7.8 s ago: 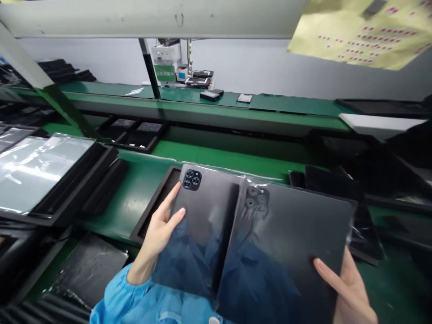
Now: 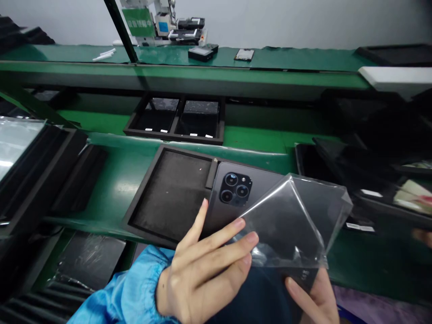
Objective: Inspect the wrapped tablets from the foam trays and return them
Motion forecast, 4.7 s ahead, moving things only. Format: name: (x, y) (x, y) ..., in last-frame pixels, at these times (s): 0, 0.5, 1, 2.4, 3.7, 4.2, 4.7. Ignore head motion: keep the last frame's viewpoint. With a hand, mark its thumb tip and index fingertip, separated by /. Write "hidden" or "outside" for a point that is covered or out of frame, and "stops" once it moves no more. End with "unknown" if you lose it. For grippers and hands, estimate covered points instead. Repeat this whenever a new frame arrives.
wrapped gray tablet: (267, 243) (266, 243) (311, 231) (250, 261) (212, 267) (232, 247) (301, 295)
left hand: (235, 261)/(251, 264) (232, 261)/(250, 262) (228, 210)/(226, 205) (163, 224)/(166, 216) (167, 241)/(163, 221) (174, 221)/(173, 219) (206, 257)/(230, 266)
right hand: (285, 262)/(297, 238) (283, 262)/(294, 238) (285, 235)/(286, 236) (303, 277)/(352, 287) unknown

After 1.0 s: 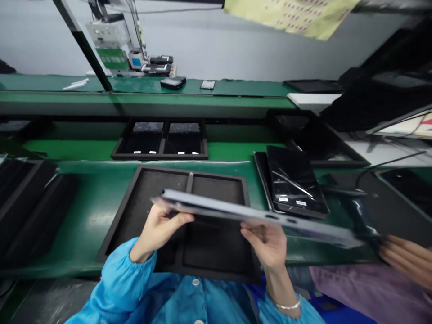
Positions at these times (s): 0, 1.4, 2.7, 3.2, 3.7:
wrapped gray tablet: (257, 219) (216, 251) (191, 271) (208, 249) (246, 263)
left hand: (196, 213)/(197, 211) (143, 236)/(145, 228) (149, 258)/(144, 238) (155, 237)/(155, 236) (181, 258)/(197, 256)
right hand: (244, 227)/(247, 229) (260, 259)/(279, 251) unknown

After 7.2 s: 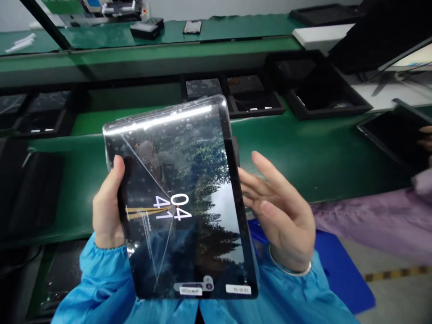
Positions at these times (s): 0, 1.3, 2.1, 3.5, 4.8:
black foam tray: (234, 157) (234, 157) (176, 185) (352, 138) (352, 138)
wrapped gray tablet: (181, 202) (195, 207) (412, 113) stops
black foam tray: (229, 93) (229, 93) (244, 94) (154, 150) (139, 192)
wrapped gray tablet: (204, 89) (204, 89) (204, 89) (80, 153) (66, 194)
wrapped gray tablet: (250, 94) (250, 94) (271, 86) (183, 143) (165, 184)
black foam tray: (27, 114) (27, 114) (27, 114) (27, 114) (56, 113)
wrapped gray tablet: (8, 112) (8, 112) (8, 112) (8, 112) (27, 116)
wrapped gray tablet: (46, 112) (46, 112) (46, 112) (46, 112) (89, 111)
left hand: (122, 152)/(133, 146) (168, 153)/(173, 155) (132, 176)/(116, 157) (106, 171)/(108, 170) (89, 134)/(86, 130)
right hand: (255, 202)/(253, 157) (232, 167)/(227, 138) (232, 121)/(233, 113) (124, 180)/(127, 178) (200, 212)/(182, 199)

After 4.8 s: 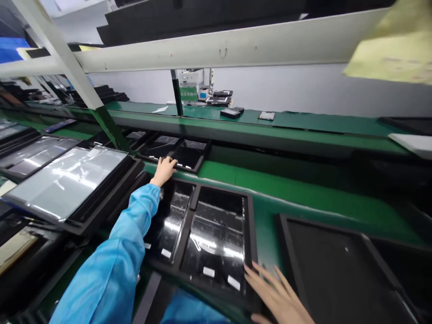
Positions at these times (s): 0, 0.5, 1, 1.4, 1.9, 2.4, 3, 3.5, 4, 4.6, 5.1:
black foam tray: (174, 151) (182, 142) (200, 197) (201, 215) (201, 215) (201, 215) (201, 215) (201, 215) (201, 215) (205, 227) (187, 201)
wrapped gray tablet: (159, 148) (162, 137) (173, 178) (172, 203) (172, 203) (133, 192) (110, 147) (115, 173) (166, 208) (176, 216) (153, 183)
wrapped gray tablet: (189, 154) (200, 143) (231, 202) (234, 216) (234, 216) (291, 232) (213, 226) (262, 248) (248, 230) (238, 230) (228, 207)
left hand: (180, 168)/(179, 164) (192, 157)/(190, 157) (226, 232)/(219, 234) (194, 207)/(183, 187) (199, 216)/(204, 186) (145, 180)/(151, 162) (93, 118)/(111, 110) (100, 138)/(117, 131) (157, 191)/(155, 180) (142, 238)/(137, 235) (84, 198)/(89, 201)
right hand: (254, 308)/(241, 275) (255, 234)/(250, 214) (250, 197)/(256, 197) (219, 204)/(243, 197) (212, 207)/(230, 186) (288, 219)/(295, 227) (201, 227)/(237, 241) (265, 242)/(286, 248) (258, 215)/(260, 221) (263, 237)/(266, 241) (260, 241)/(271, 241)

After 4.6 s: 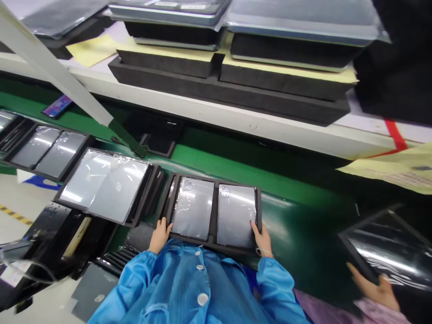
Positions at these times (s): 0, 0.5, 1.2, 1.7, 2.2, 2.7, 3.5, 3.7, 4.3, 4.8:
black foam tray: (214, 214) (210, 216) (73, 180) (17, 150) (39, 152) (42, 152) (47, 150) stops
wrapped gray tablet: (193, 208) (182, 202) (10, 181) outside (5, 147) (16, 142) (37, 131) (37, 131) (37, 131) hidden
wrapped gray tablet: (237, 216) (238, 223) (103, 182) (48, 149) (59, 154) (57, 153) (53, 152) stops
black foam tray: (152, 133) (152, 133) (152, 133) (152, 133) (152, 133) (152, 133) (169, 144) (170, 142) (208, 170) (207, 210)
wrapped gray tablet: (118, 132) (118, 132) (118, 132) (118, 132) (118, 132) (134, 135) (154, 139) (155, 137) (191, 157) (188, 201)
wrapped gray tablet: (162, 135) (162, 135) (162, 135) (162, 135) (162, 135) (162, 135) (184, 148) (186, 146) (228, 178) (230, 214)
left hand: (172, 223)/(167, 221) (140, 221)/(138, 217) (52, 210)/(64, 206) outside (53, 165)/(42, 165) unknown
right hand: (252, 219)/(254, 220) (253, 238)/(258, 230) (126, 205)/(135, 185) unknown

